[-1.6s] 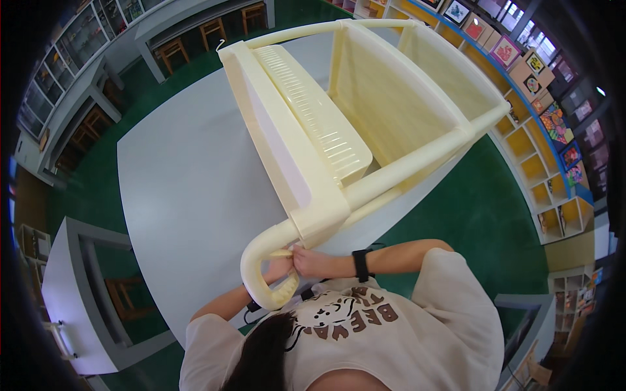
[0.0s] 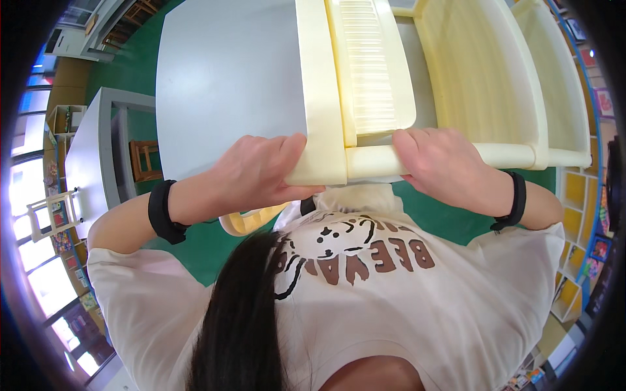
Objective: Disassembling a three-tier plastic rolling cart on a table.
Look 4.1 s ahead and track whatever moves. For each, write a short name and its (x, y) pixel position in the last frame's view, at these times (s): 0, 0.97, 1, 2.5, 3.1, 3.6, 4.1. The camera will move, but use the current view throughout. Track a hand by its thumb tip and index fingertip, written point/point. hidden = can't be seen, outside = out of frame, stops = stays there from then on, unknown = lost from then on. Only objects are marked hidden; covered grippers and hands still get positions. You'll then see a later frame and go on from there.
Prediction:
cream top cart basket with handle: (347, 83) (324, 85) (325, 85) (320, 63) (308, 23) (308, 23) (330, 26)
cream cart frame with two lower baskets: (489, 78) (490, 81) (491, 82) (496, 73) (482, 41) (482, 41) (487, 25)
left hand: (308, 187)/(294, 147) (283, 184)/(276, 141) (284, 183)/(275, 143) (271, 142)/(268, 105) (184, 74)/(197, 61) outside outside
right hand: (414, 155)/(416, 148) (409, 153)/(411, 147) (408, 153)/(410, 147) (388, 149)/(395, 128) (451, 161)/(458, 92) unknown

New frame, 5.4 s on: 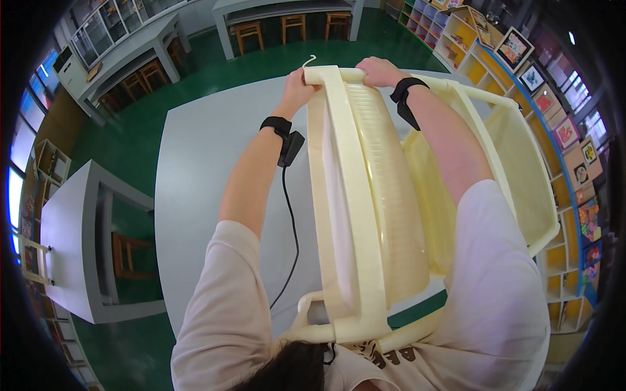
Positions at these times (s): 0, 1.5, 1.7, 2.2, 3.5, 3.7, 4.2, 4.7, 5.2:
cream top cart basket with handle: (364, 200) (410, 221) (414, 228) (417, 236) (404, 229) (405, 229) (403, 227) stops
cream cart frame with two lower baskets: (479, 161) (497, 177) (495, 178) (497, 171) (483, 174) (485, 164) (485, 168) (484, 133) (485, 160)
left hand: (320, 84)/(316, 71) (315, 104)/(305, 94) (320, 116)/(309, 107) (355, 142)/(353, 111) (338, 124)/(354, 132) (337, 126)/(354, 131) (341, 123)/(355, 135) (336, 122)/(355, 130) (341, 129)/(359, 137)
right hand: (366, 77)/(361, 73) (521, 262)/(521, 253) (544, 280)/(555, 262) outside/(464, 387) (395, 91)/(407, 83) (404, 108)/(382, 99) (389, 122)/(386, 117) (386, 118)/(383, 113) (389, 115)/(385, 108)

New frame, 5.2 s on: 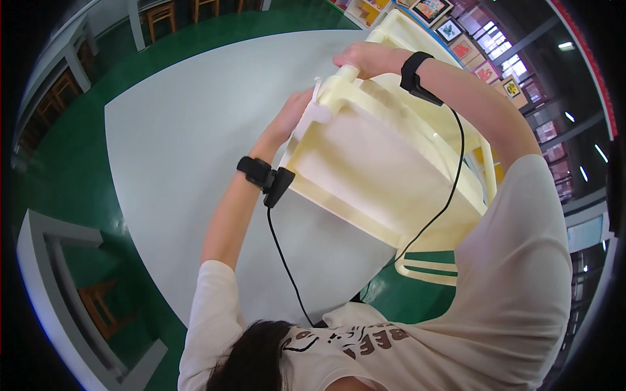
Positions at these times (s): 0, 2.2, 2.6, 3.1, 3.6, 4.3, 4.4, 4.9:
cream top cart basket with handle: (386, 164) (389, 163) (389, 163) (389, 163) (376, 161) (377, 162) (372, 161) (368, 161)
cream cart frame with two lower baskets: (435, 103) (419, 106) (419, 106) (419, 106) (404, 118) (412, 136) (413, 134) hidden
left hand: (319, 86)/(331, 93) (277, 147)/(269, 137) (372, 260)/(380, 239) (392, 268)/(396, 249) (393, 252)/(388, 254) stops

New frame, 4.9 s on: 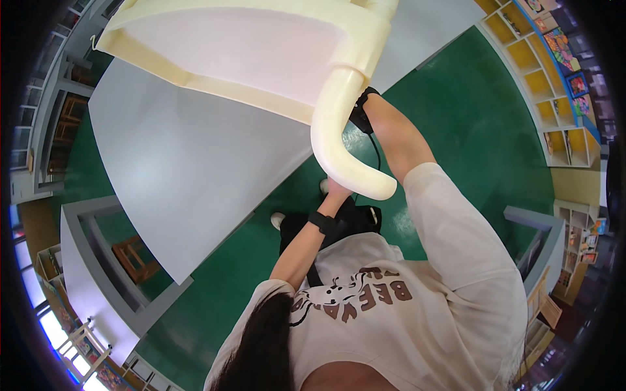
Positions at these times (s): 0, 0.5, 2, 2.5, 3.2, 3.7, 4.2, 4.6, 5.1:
cream top cart basket with handle: (249, 47) (246, 52) (205, 54) (205, 54) (205, 54) (220, 41) (215, 40) (209, 42) (202, 28)
left hand: (359, 164)/(352, 167) (359, 169)/(350, 173) (272, 208)/(268, 191) (127, 176)/(132, 175) (134, 53)/(130, 34) (150, 40)/(150, 35) (150, 41)/(147, 39) (155, 39)/(153, 25) (153, 41)/(154, 27)
right hand: (343, 63)/(354, 64) (339, 60)/(352, 65) (365, 99)/(374, 100) (385, 150)/(391, 155) (352, 182)/(371, 167) outside/(106, 380) unknown

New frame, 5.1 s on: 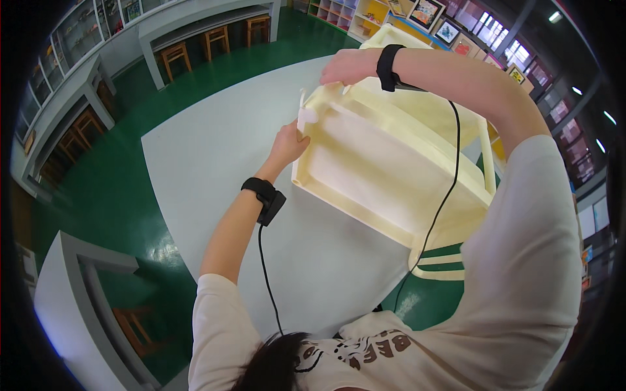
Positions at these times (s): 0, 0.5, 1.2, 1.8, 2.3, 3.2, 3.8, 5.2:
cream top cart basket with handle: (386, 161) (385, 161) (387, 160) (387, 168) (401, 173) (383, 170) (383, 170) (333, 136)
cream cart frame with two lower baskets: (430, 108) (423, 103) (427, 105) (421, 95) (421, 95) (421, 95) (421, 95) (416, 71)
left hand: (306, 136)/(306, 120) (307, 140)/(308, 123) (308, 153)/(306, 127) (305, 192)/(315, 166) (304, 196)/(314, 176) (287, 225)/(286, 220) (305, 257)/(296, 226) (351, 185)/(347, 223)
right hand: (345, 82)/(331, 81) (347, 80)/(336, 76) (345, 75)/(334, 74) (323, 81)/(323, 79) (353, 236)/(350, 229) (529, 235)/(529, 232) (379, 143)/(383, 135) (389, 96)/(393, 81)

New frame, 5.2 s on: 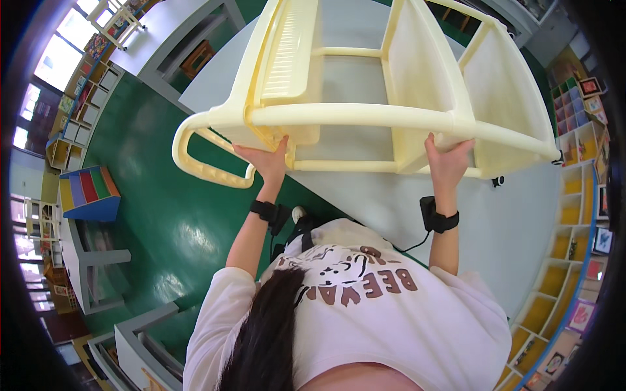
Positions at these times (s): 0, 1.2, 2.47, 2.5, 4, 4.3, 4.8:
cream top cart basket with handle: (279, 68) (261, 59) (271, 42) (271, 42) (265, 65) (271, 67) (286, 56)
cream cart frame with two lower baskets: (445, 98) (442, 80) (429, 65) (427, 64) (430, 69) (432, 69) (423, 60)
left hand: (287, 134)/(235, 132) (251, 118)/(208, 111) (206, 206)/(207, 205) (190, 202)/(193, 197) outside outside outside
right hand: (431, 131)/(460, 126) (441, 131)/(470, 130) outside (399, 2)/outside outside outside outside

